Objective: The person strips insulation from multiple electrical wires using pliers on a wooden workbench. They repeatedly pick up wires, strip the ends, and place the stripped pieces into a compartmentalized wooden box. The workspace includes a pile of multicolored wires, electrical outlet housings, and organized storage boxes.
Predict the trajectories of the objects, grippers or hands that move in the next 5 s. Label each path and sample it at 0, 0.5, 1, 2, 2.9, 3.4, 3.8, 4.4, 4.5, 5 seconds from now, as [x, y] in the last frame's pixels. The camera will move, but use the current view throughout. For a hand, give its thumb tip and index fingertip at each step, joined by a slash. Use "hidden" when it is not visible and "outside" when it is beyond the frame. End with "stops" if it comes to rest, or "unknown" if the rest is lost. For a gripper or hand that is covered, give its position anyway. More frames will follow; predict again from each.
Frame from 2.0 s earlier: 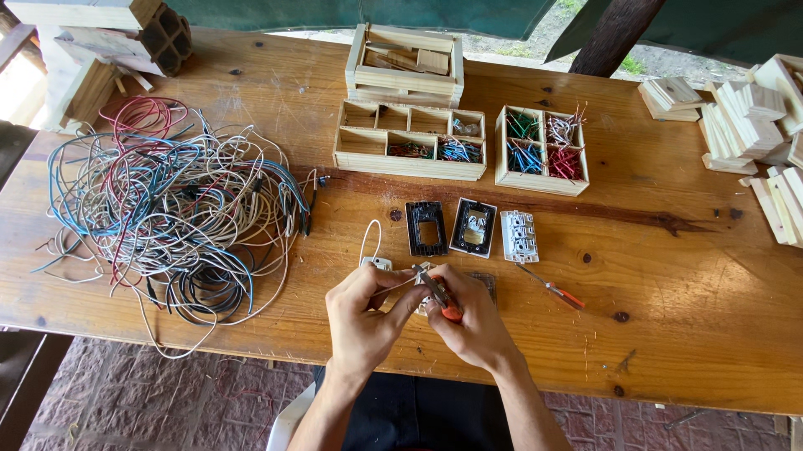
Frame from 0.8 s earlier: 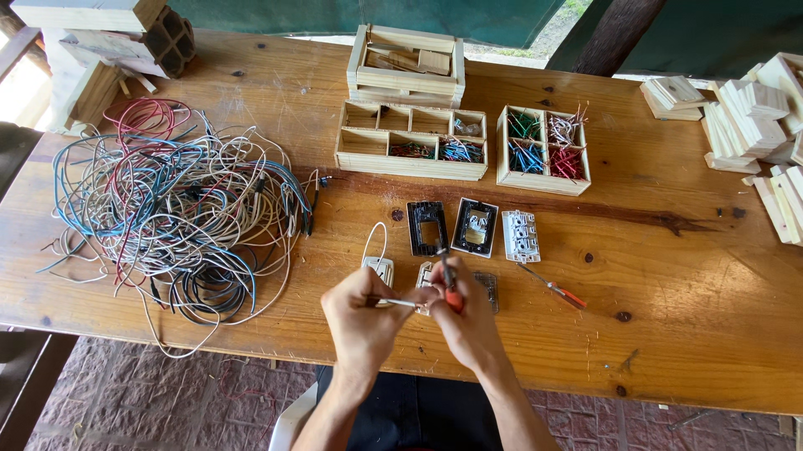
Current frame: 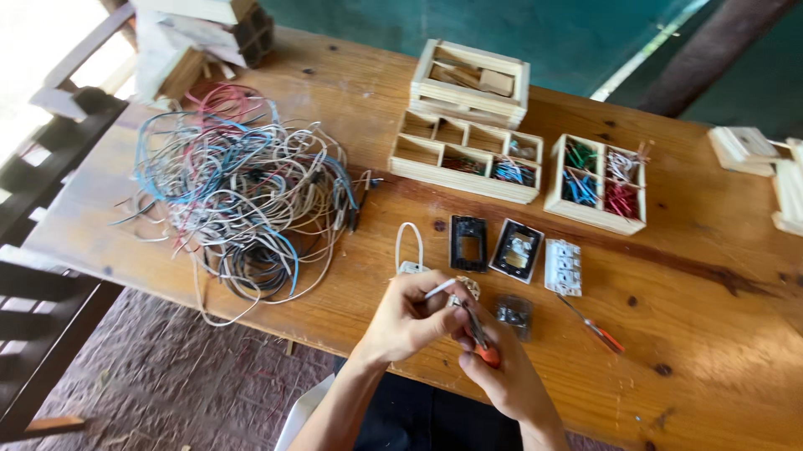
orange-handled pliers: [481, 341] [488, 352] [491, 326] [549, 166] [537, 172] [482, 321] [464, 323] [466, 313] stops
short white wire: [403, 233] [374, 249] [346, 255] hidden [350, 242] [386, 233] [399, 251] [399, 248] [400, 248] [406, 248]
left hand: [462, 307]/[466, 301] [414, 311]/[412, 307] [399, 312]/[397, 311] unknown
right hand: [459, 349]/[446, 325] [474, 374]/[453, 331] [456, 328]/[459, 311] [533, 170]/[535, 169] [530, 177]/[531, 177] [463, 324]/[465, 313] [447, 327]/[448, 316] [456, 322]/[458, 314] [456, 324]/[457, 310] [457, 316]/[459, 298]

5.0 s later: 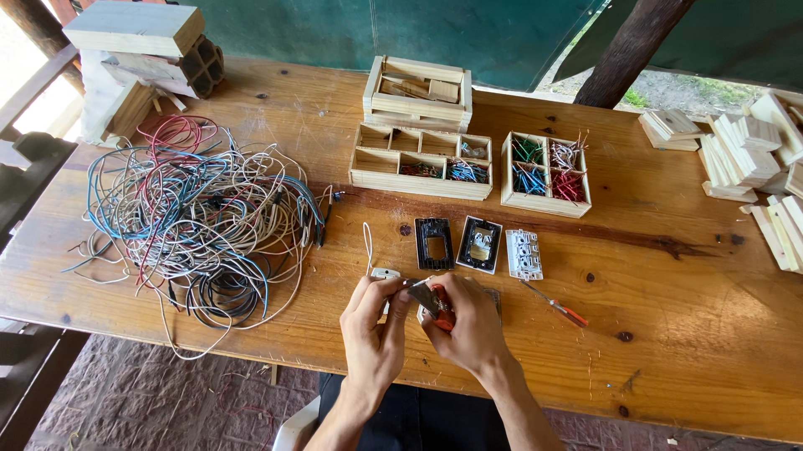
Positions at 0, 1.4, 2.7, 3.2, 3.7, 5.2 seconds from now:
orange-handled pliers: [435, 306] [436, 307] [435, 308] [455, 300] [437, 313] [442, 310]
short white wire: [370, 253] [335, 274] [401, 291] [344, 292] [341, 287] [360, 272]
left hand: [405, 292]/[406, 287] [408, 292]/[403, 292] [406, 295]/[404, 294] [404, 292]/[405, 289] [419, 303]/[406, 300] [430, 316]/[385, 329]
right hand: [428, 312]/[428, 294] [423, 315]/[430, 295] [426, 314]/[431, 296] [431, 302]/[428, 294] [425, 326]/[422, 315] [431, 327]/[431, 320]

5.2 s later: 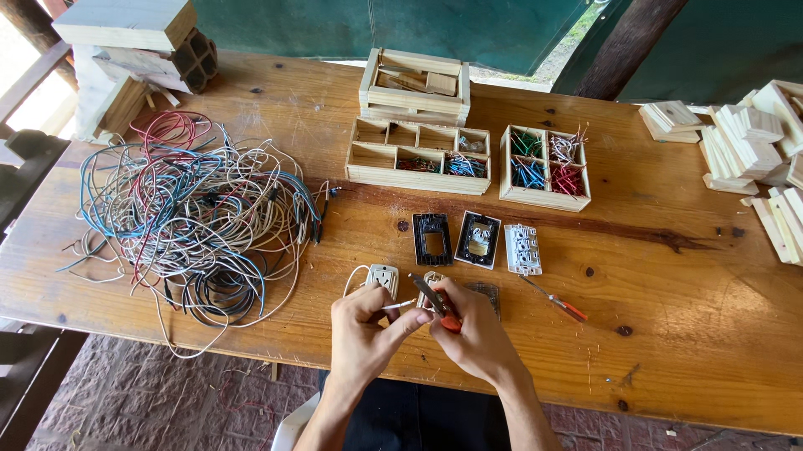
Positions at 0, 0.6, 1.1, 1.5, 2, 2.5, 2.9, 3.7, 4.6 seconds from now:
left hand: [428, 313]/[383, 327] [416, 297]/[398, 315] [421, 298]/[379, 326] [422, 298]/[374, 327] [423, 301]/[373, 327] [417, 298]/[379, 324] [421, 298]/[376, 328] [418, 297]/[367, 325] [408, 287]/[388, 295]

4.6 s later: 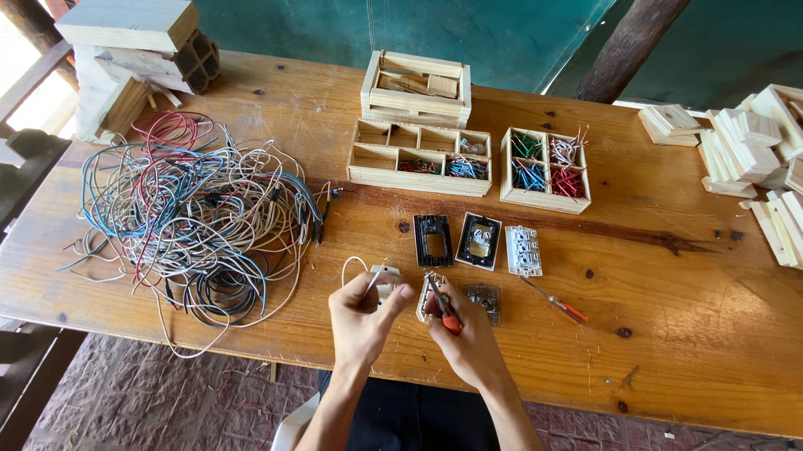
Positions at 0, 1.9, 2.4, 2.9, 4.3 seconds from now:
orange-handled pliers: [444, 308] [478, 149] [469, 152] [490, 219] [427, 312]
right hand: [427, 321]/[431, 320] [474, 161]/[476, 150] [468, 164]/[469, 155] [471, 221]/[474, 211] [421, 323]/[420, 312]

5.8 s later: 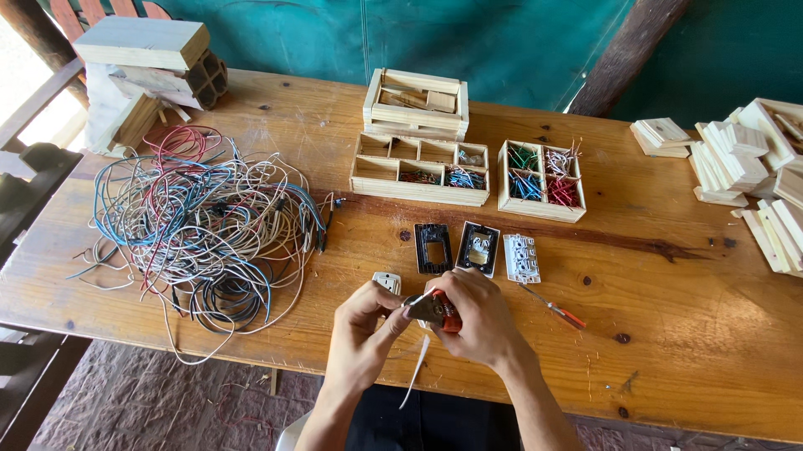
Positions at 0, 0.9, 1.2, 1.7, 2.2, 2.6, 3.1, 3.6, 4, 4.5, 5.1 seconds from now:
orange-handled pliers: [438, 311] [425, 326] [419, 328] [434, 322] [442, 314] [436, 325] stops
short white wire: [422, 355] [402, 321] [394, 267] [367, 281] [405, 280] [413, 279] [406, 279] [407, 278] [410, 280] [430, 286] [368, 266]
left hand: [411, 309]/[404, 317] [394, 296]/[396, 303] [391, 293]/[394, 305] [406, 306]/[401, 312] [416, 307]/[414, 310] [424, 319]/[399, 321] [411, 305]/[413, 308] [413, 307]/[414, 308] [408, 305]/[411, 302] [407, 308]/[415, 300] [412, 311]/[408, 312]
right hand: [430, 317]/[432, 296] [418, 337]/[421, 324] [412, 339]/[419, 327] [429, 327]/[429, 309] [429, 322]/[426, 300] [422, 332]/[423, 327] [422, 327]/[419, 305] [424, 328]/[426, 302] [426, 327]/[426, 302] [430, 326]/[435, 303] [431, 326]/[435, 302]

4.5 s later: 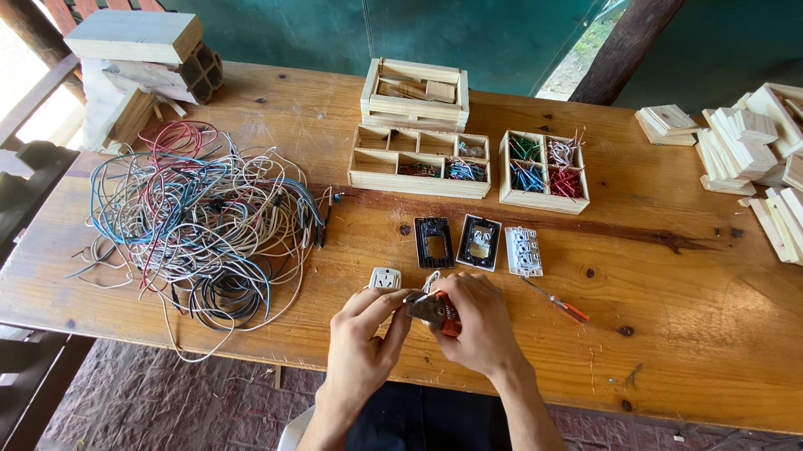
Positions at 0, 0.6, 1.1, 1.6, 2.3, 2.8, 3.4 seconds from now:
orange-handled pliers: [437, 313] [435, 315] [431, 314] [419, 321] [425, 315] [427, 321] [424, 322]
short white wire: [429, 282] [366, 263] [319, 383] [309, 383] [294, 291] [386, 305] [382, 305]
left hand: [407, 305]/[415, 296] [411, 307]/[407, 309] [406, 302]/[398, 309] [395, 294]/[392, 306] [403, 305]/[399, 301] [408, 305]/[399, 311] [404, 303]/[383, 317]
right hand: [431, 322]/[435, 299] [432, 322]/[435, 298] [425, 322]/[429, 299] [411, 329]/[414, 311] [415, 328]/[406, 311] [404, 333]/[411, 333] [405, 332]/[403, 324]

